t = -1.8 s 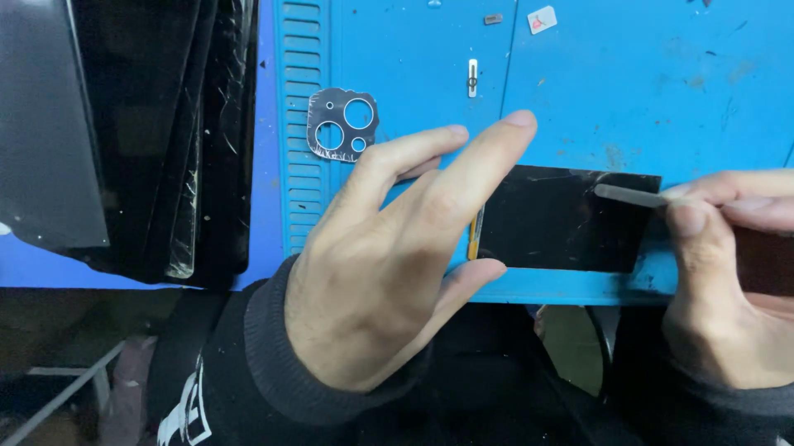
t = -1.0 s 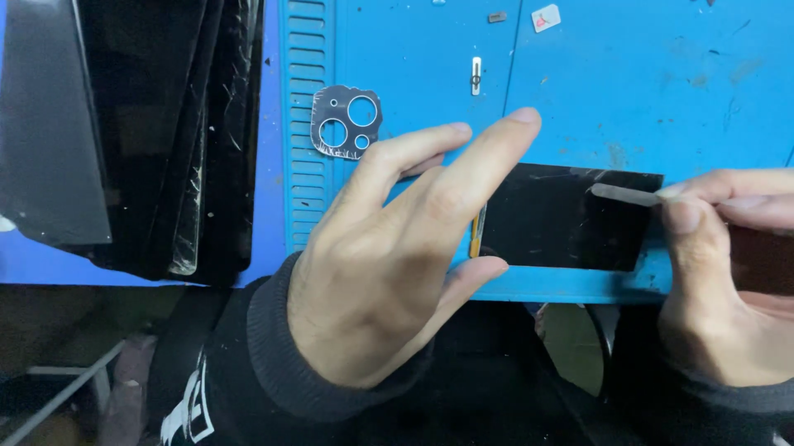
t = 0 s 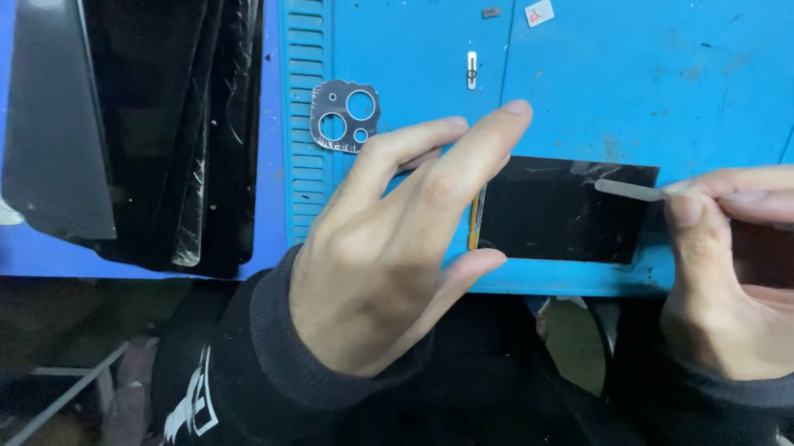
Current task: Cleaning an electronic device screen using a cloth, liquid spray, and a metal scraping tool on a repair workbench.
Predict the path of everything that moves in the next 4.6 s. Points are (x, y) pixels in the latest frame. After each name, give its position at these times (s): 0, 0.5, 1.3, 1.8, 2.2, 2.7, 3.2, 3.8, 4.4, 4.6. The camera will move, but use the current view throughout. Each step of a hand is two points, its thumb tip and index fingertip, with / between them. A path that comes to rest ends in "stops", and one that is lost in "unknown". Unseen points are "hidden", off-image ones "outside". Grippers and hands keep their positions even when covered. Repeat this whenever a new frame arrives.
metal scraping spatula: (723, 209) (712, 207) (727, 216) (712, 207) (739, 220) (737, 218) (735, 217) (764, 200) (753, 197) (759, 198)
left hand: (484, 271)/(503, 122) (482, 268)/(497, 120) (490, 274)/(512, 125) (493, 274)/(512, 123) (485, 271)/(510, 123) (494, 267)/(520, 116) (495, 269)/(513, 121) (492, 271)/(509, 123) (488, 270)/(502, 128) (489, 269)/(506, 130)
right hand: (682, 213)/(710, 218) (685, 237)/(710, 233) (676, 229)/(713, 227) (683, 221)/(715, 224) (706, 230)/(724, 233) (706, 231)/(724, 227) (699, 228)/(721, 230) (721, 204)/(713, 203) (727, 203)/(724, 204) (732, 201)/(730, 203)

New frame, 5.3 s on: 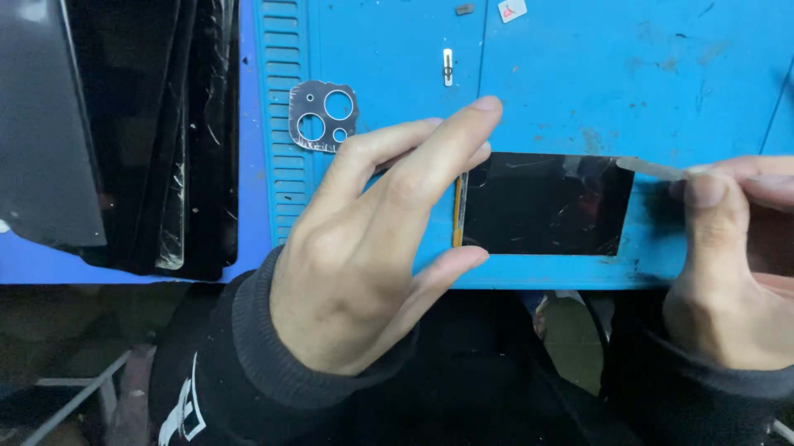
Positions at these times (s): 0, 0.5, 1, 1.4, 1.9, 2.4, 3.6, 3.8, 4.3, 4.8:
metal scraping spatula: (744, 190) (754, 191) (757, 188) (713, 185) (662, 183) (637, 184) (644, 197) (649, 193) (630, 192) (633, 192)
left hand: (478, 268)/(487, 118) (480, 267)/(486, 120) (476, 275)/(477, 124) (457, 268)/(465, 136) (457, 257)/(447, 129) (466, 261)/(430, 121) (464, 278)/(446, 126) (465, 276)/(438, 123) (464, 279)/(431, 123) (459, 278)/(440, 120)
right hand: (709, 195)/(714, 196) (710, 199)/(712, 194) (717, 203)/(703, 207) (679, 199)/(684, 197) (609, 186)/(640, 189) (600, 192)/(630, 195) (592, 187)/(628, 189) (599, 196)/(633, 200) (585, 185)/(626, 192) (590, 186)/(633, 196)

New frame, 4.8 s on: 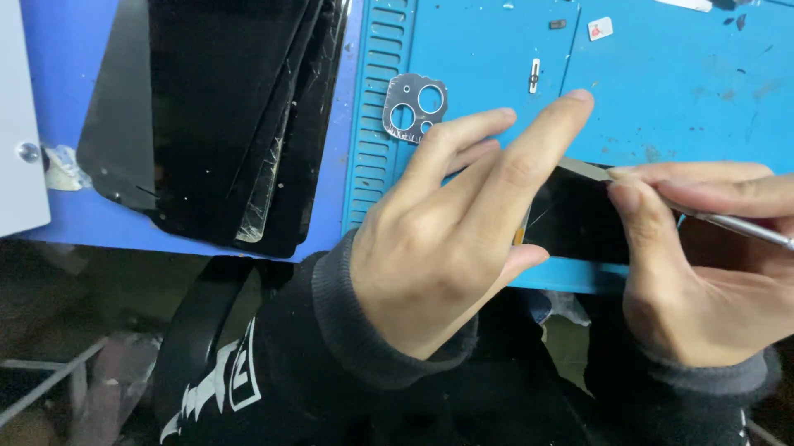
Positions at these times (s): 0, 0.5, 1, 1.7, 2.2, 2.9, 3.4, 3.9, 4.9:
metal scraping spatula: (682, 207) (677, 206) (685, 211) (725, 221) (726, 225) (762, 239) outside outside (772, 245)
left hand: (520, 271)/(562, 118) (522, 274)/(559, 120) (523, 274)/(560, 115) (537, 270)/(568, 106) (536, 270)/(570, 113) (538, 267)/(573, 115) (537, 267)/(575, 121) (539, 263)/(585, 117) (540, 267)/(587, 124)
right hand: (641, 199)/(682, 211) (633, 198)/(677, 206) (633, 198)/(677, 206) (673, 200)/(722, 220) (677, 207)/(731, 220) (712, 221)/(757, 231) (756, 227)/(765, 226) (757, 237)/(777, 235) (720, 228)/(752, 241)

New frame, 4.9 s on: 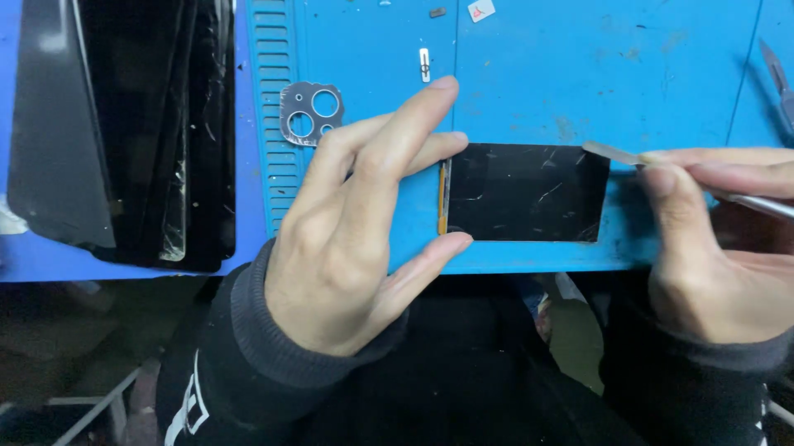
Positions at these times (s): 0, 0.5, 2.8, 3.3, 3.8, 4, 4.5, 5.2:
metal scraping spatula: (712, 190) (700, 192) (753, 147) stops
gray cleaning cloth: hidden hidden hidden hidden (783, 245) (693, 202) (646, 207) (538, 192)
left hand: (458, 250)/(434, 103) (459, 251)/(436, 96) (454, 239)/(433, 68) (467, 237)/(441, 56) (464, 241)/(449, 98) (458, 247)/(453, 112) (456, 261)/(447, 125) (447, 255)/(442, 121)

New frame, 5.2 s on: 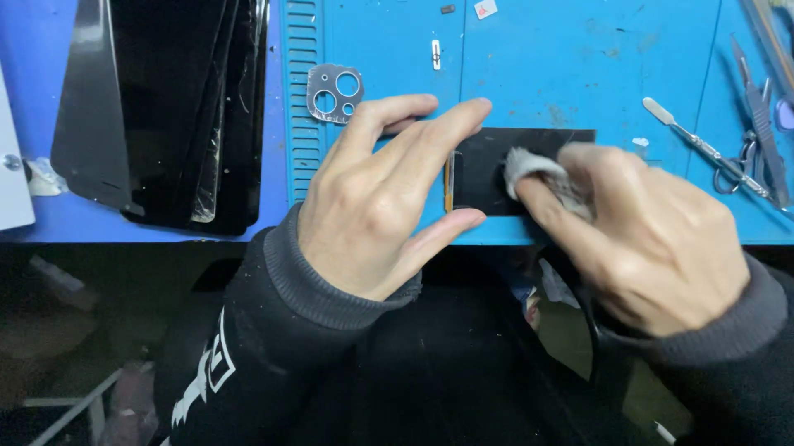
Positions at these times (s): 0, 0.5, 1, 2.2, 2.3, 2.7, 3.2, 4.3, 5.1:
gray cleaning cloth: (543, 178) (550, 182) (547, 179) (525, 151) (543, 165) (528, 148) (515, 148) (503, 147) (505, 183)
left hand: (469, 226)/(483, 101) (470, 228)/(484, 94) (468, 229)/(481, 88) (467, 234)/(462, 78) (465, 230)/(459, 81) (464, 235)/(460, 82) (466, 235)/(460, 90) (465, 243)/(449, 76) (473, 278)/(468, 108)
right hand: (585, 218)/(537, 172) (596, 227)/(543, 179) (594, 224)/(541, 177) (557, 196)/(502, 152) (576, 208)/(514, 162) (566, 200)/(506, 153) (541, 200)/(492, 154) (521, 199)/(477, 152) (515, 228)/(475, 173)

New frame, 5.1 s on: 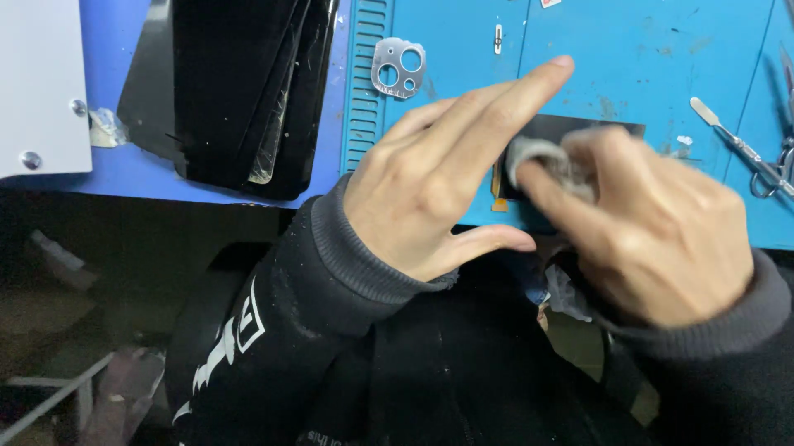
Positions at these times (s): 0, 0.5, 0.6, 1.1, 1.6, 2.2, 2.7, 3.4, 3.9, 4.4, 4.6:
gray cleaning cloth: (550, 165) (634, 204) (596, 197) (603, 187) (562, 191) (602, 191) (569, 200) (642, 211) (602, 199) (554, 183) (627, 179)
left hand: (510, 255)/(537, 76) (505, 250)/(545, 97) (508, 249)/(550, 91) (510, 252)/(541, 86) (507, 254)/(543, 84) (507, 253)/(544, 88) (514, 254)/(547, 91) stops
right hand: (554, 210)/(521, 152) (640, 257)/(595, 198) (610, 246)/(565, 194) (613, 247)/(576, 184) (599, 232)/(549, 185) (613, 251)/(577, 187) (597, 252)/(555, 198) (653, 270)/(597, 203) (632, 255)/(583, 197) (583, 238)/(542, 187) (622, 234)/(589, 176)

